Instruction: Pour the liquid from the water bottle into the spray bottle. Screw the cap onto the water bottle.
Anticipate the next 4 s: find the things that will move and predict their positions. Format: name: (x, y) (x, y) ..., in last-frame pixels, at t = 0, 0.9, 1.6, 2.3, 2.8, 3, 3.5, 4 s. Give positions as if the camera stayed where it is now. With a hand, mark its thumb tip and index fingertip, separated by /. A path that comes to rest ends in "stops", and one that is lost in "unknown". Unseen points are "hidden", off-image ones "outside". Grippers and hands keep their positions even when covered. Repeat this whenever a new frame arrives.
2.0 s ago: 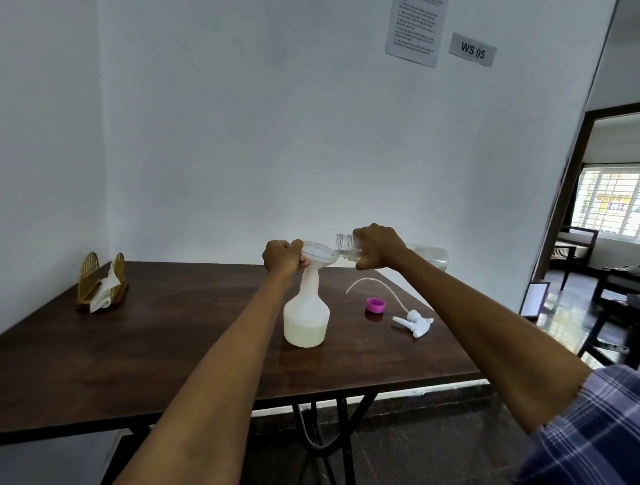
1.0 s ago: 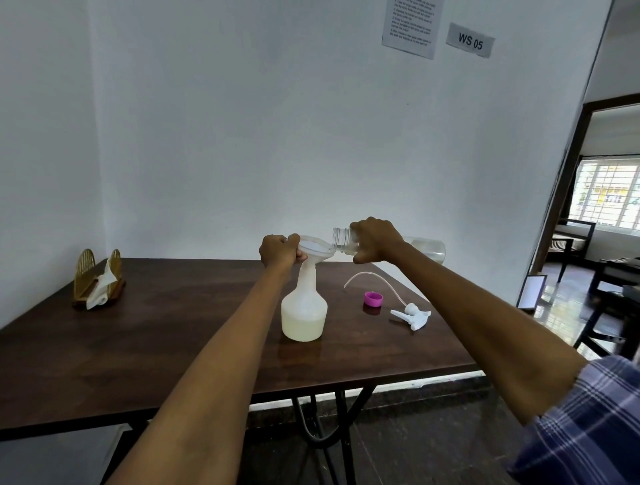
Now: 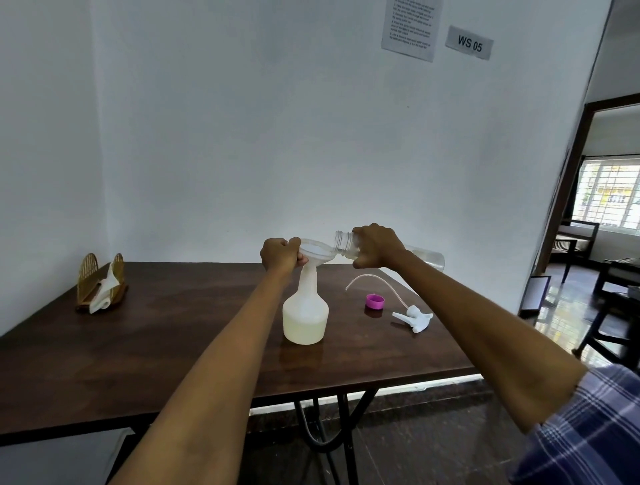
clear water bottle: (391, 254) (367, 279) (274, 314) (228, 296) (230, 296) (220, 294) (218, 287) (222, 281)
left hand: (292, 245)/(294, 254) (278, 234)/(292, 260) (223, 284)/(226, 300) (228, 324)/(227, 296) (239, 323)/(242, 304) (234, 318)/(232, 300) (228, 316)/(228, 299) (230, 306)/(231, 295)
right hand: (359, 260)/(361, 246) (340, 260)/(351, 254) (239, 295)/(251, 289) (200, 271)/(233, 251) (216, 278)/(218, 271) (230, 268)/(238, 271) (320, 307)/(329, 325) (366, 305)/(382, 291)

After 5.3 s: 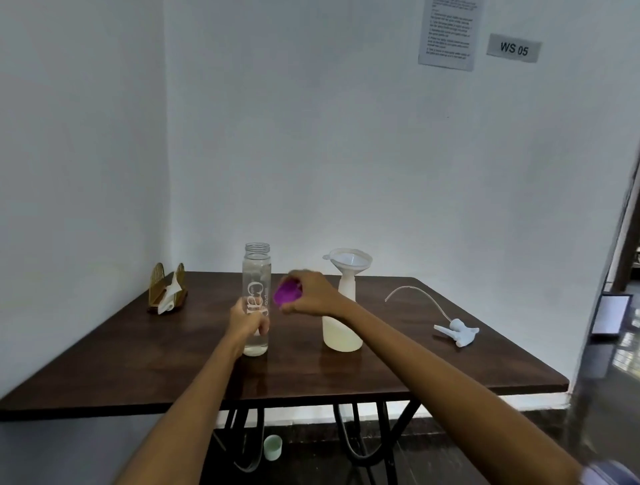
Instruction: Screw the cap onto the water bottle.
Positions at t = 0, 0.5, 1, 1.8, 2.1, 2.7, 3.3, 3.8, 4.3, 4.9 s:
clear water bottle: (256, 300) (253, 299) (253, 300) (252, 299) (252, 300) (251, 298) (253, 299) (257, 297) (250, 275) (239, 254)
purple bottle cap: (287, 292) (253, 231) (252, 245) (254, 248) (254, 249) (253, 247) (254, 245) (260, 247) (252, 237) (241, 224)
left hand: (263, 332)/(264, 310) (258, 330)/(263, 311) (274, 292)/(259, 275) (273, 266)/(260, 260) (273, 265)/(261, 260) (274, 263)/(262, 255) (275, 263)/(264, 251) (252, 328)/(252, 310) (228, 306)/(215, 300) (226, 288)/(214, 288)
right hand: (283, 311)/(283, 286) (251, 247)/(247, 218) (257, 259)/(239, 243) (241, 203)/(274, 229) (242, 240)/(246, 232) (243, 251)/(245, 240) (243, 251)/(252, 246) (235, 296)/(254, 294) (232, 285)/(248, 280) (225, 261)/(241, 256)

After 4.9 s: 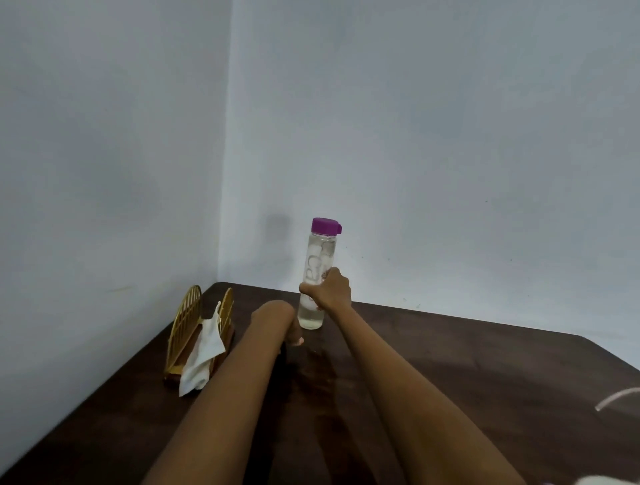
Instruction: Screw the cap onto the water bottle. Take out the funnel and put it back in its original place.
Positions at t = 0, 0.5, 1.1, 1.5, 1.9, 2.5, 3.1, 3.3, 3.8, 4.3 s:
left hand: (296, 336)/(276, 330) (314, 341)/(292, 338) (567, 467)/(480, 399) outside outside/(635, 462) outside/(619, 453) outside/(629, 465) outside/(629, 466) outside/(623, 458) outside/(633, 465)
right hand: (297, 287)/(320, 279) (297, 290)/(342, 270) (590, 382)/outside outside outside outside outside outside outside outside

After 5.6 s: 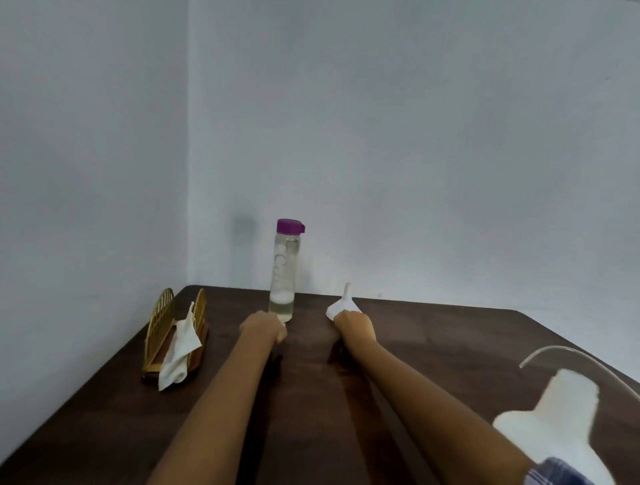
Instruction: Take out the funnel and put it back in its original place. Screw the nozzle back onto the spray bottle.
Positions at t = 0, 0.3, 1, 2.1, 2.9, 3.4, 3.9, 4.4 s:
left hand: (281, 323)/(266, 320) (280, 328)/(262, 324) (496, 442)/(448, 375) (596, 417)/(558, 402) (587, 411)/(527, 391) stops
right hand: (341, 320)/(340, 329) (358, 330)/(344, 332) (572, 275)/(576, 278) outside outside outside outside outside

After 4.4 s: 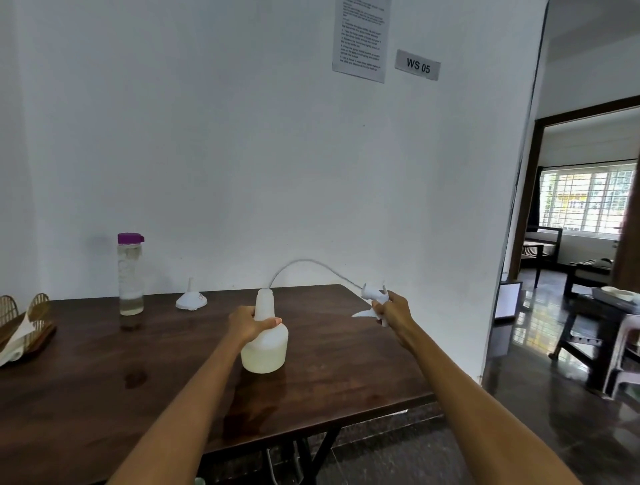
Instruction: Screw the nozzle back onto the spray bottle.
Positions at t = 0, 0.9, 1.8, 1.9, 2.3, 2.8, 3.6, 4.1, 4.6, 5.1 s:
white spray nozzle with tube: (376, 302) (270, 273) (269, 275) (268, 274) (270, 275) (266, 278) (268, 276) (273, 277) (262, 275) (261, 274)
right hand: (379, 310)/(378, 310) (270, 283)/(269, 276) (276, 280)/(273, 276) (276, 279)/(271, 273) (280, 280)/(278, 279) (267, 281)/(271, 279) (264, 287)/(271, 291) (280, 279)/(261, 268) (258, 292)/(265, 284) (264, 294)/(266, 290)

